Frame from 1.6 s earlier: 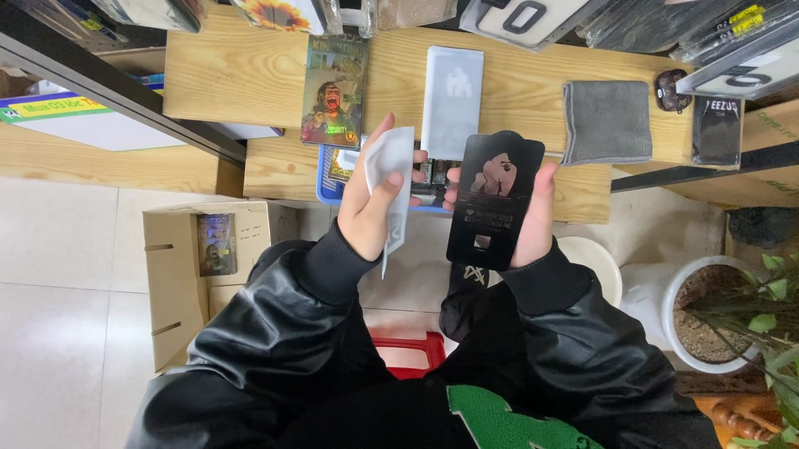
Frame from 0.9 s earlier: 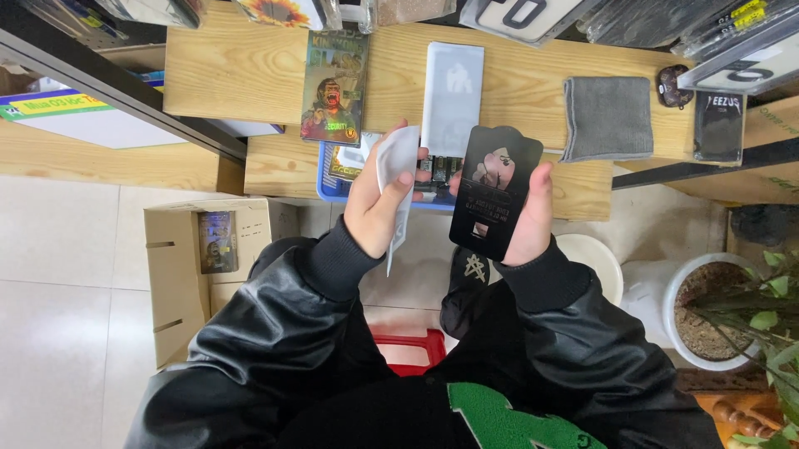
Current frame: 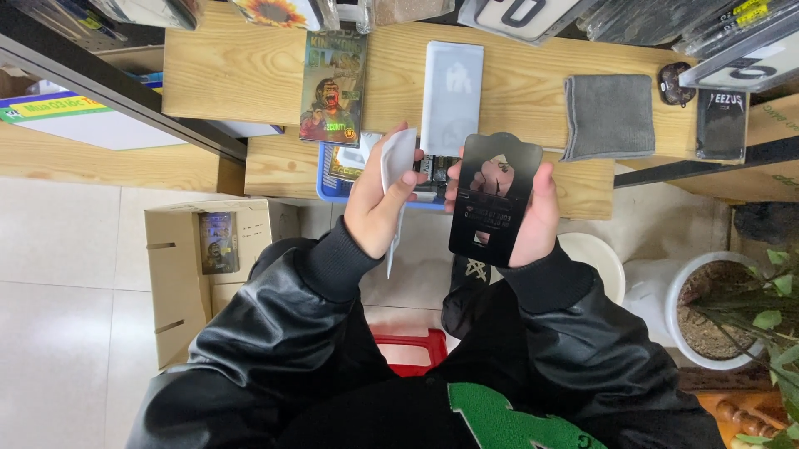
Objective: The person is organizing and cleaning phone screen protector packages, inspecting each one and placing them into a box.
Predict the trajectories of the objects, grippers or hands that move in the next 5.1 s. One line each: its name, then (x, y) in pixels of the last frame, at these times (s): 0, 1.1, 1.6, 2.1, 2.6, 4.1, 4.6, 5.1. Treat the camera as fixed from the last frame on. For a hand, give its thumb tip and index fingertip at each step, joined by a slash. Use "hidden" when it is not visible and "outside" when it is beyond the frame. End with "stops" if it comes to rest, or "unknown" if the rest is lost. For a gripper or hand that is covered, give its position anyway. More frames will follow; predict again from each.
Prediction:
black screen protector with gorilla print: (494, 200) (490, 214) (490, 221) (488, 221) (529, 176) (474, 184) (438, 172) hidden
white translucent sleeve: (398, 190) (412, 203) (419, 207) (416, 216) (426, 194) (430, 208) (414, 227) (422, 232)
left hand: (408, 171)/(400, 126) (403, 160)/(416, 178) (409, 178)/(419, 150) (410, 170)/(420, 165) (425, 180)/(431, 178) (445, 203)/(451, 192) (418, 182)/(426, 187) (429, 167)/(442, 175)
right hand: (553, 165)/(462, 162) (547, 181)/(478, 137) (543, 185)/(475, 139) (544, 193)/(473, 145) (600, 159)/(583, 104) (499, 162)/(525, 135) (432, 207)/(452, 146) (439, 209)/(447, 180)

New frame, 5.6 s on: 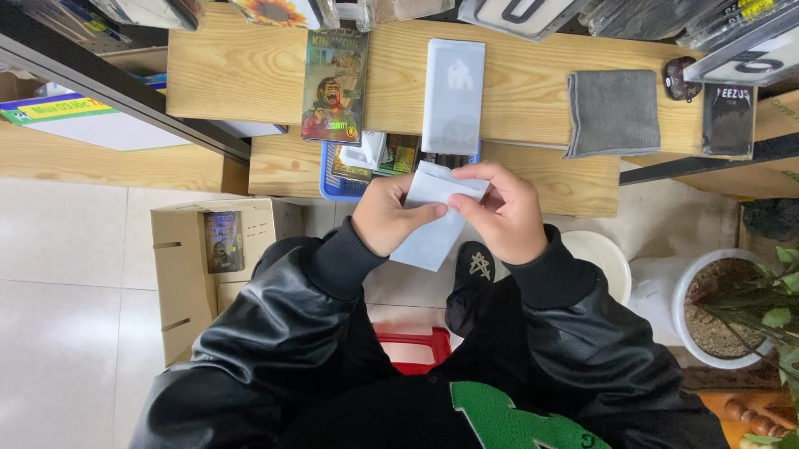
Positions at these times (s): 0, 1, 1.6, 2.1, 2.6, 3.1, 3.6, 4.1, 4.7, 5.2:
white translucent sleeve: (437, 218) (400, 212) (454, 230) (443, 238) (443, 243) (418, 220) (433, 160) (331, 87) (339, 84) (337, 81)
left hand: (450, 206)/(448, 189) (364, 135)/(382, 148) (453, 203)/(443, 208) (454, 204)/(440, 219) (448, 199)/(439, 214) (393, 154)/(408, 172) (415, 169)/(402, 132) (304, 88)/(314, 77) (345, 115)/(323, 85) (367, 125)/(322, 87)
right hand: (453, 198)/(456, 176) (396, 264)/(400, 277) (463, 190)/(451, 210) (462, 187)/(456, 193) (451, 191)/(447, 198) (438, 204)/(437, 216) (429, 201)/(429, 221) (427, 213)/(426, 225) (427, 214)/(420, 215) (473, 134)/(482, 124)

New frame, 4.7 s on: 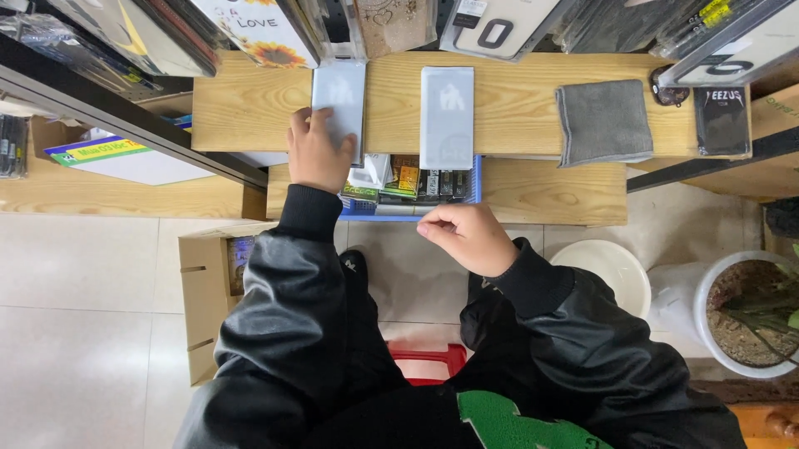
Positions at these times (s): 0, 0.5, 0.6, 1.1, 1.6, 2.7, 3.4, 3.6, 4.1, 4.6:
white translucent sleeve: (447, 117) (447, 117) (447, 117) (454, 113) (444, 127) (427, 204) (406, 195) (409, 198) (427, 246) (453, 291)
black screen protector with gorilla print: hidden hidden hidden hidden hidden hidden (406, 116) (408, 117) (417, 165) (476, 216)
left hand: (348, 140)/(328, 115) (369, 149)/(328, 117) (368, 149)/(326, 117) (368, 147)/(326, 115) (425, 163)/(389, 128) (407, 173)/(460, 171) (378, 174)/(452, 177) (382, 176)/(452, 176) (404, 226)/(471, 218) (437, 275)/(503, 268)
right hand: (425, 225)/(419, 227) (466, 150)/(473, 141) (454, 147)/(481, 121) (453, 144)/(489, 110) (457, 152)/(456, 157) (409, 246)/(420, 269) (419, 241)/(417, 245) (424, 239)/(423, 244) (500, 191)/(471, 193) (528, 200)/(454, 172)

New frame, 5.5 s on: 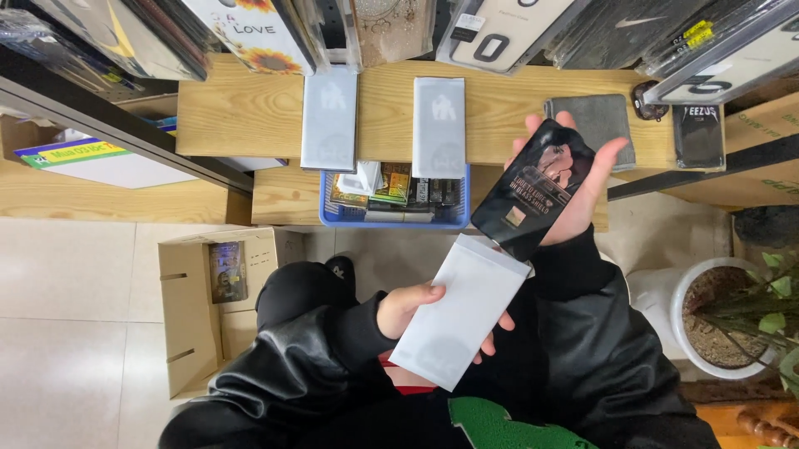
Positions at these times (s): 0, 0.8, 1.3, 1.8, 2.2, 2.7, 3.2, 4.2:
white translucent sleeve: (458, 313) (424, 250) (408, 241) (413, 243) (393, 231) (380, 220) (396, 237) (386, 223)
black screen protector with gorilla print: (533, 190) (427, 251) (412, 242) (414, 246) (397, 234) (385, 223) (398, 240) (389, 225)
left hand: (437, 282)/(506, 313) (390, 215)/(462, 241) (370, 199)/(450, 213) (376, 207)/(426, 201) (351, 187)/(413, 182) (339, 182)/(404, 184) (360, 204)/(407, 189) (346, 198)/(419, 199)
right hand: (612, 152)/(558, 115) (480, 188)/(443, 163) (461, 201)/(444, 182) (434, 258)/(409, 197) (413, 313)/(381, 250) (401, 357)/(358, 304) (415, 311)/(376, 264) (400, 346)/(358, 297)

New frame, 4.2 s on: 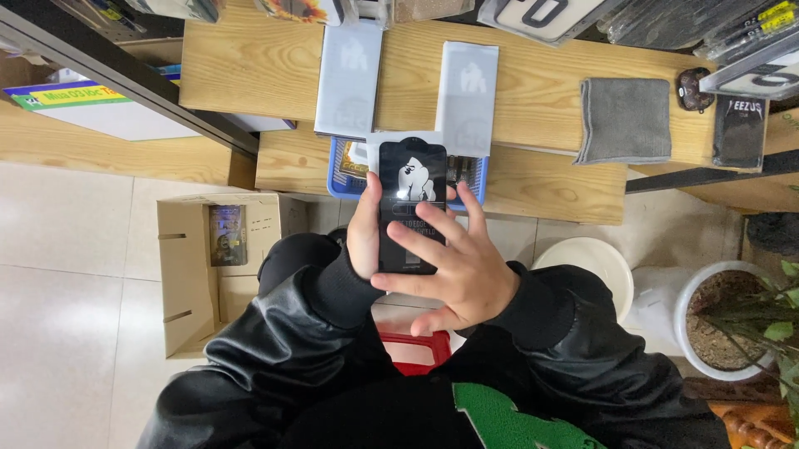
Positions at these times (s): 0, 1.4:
left hand: (367, 173)/(445, 180) (362, 153)/(443, 175)

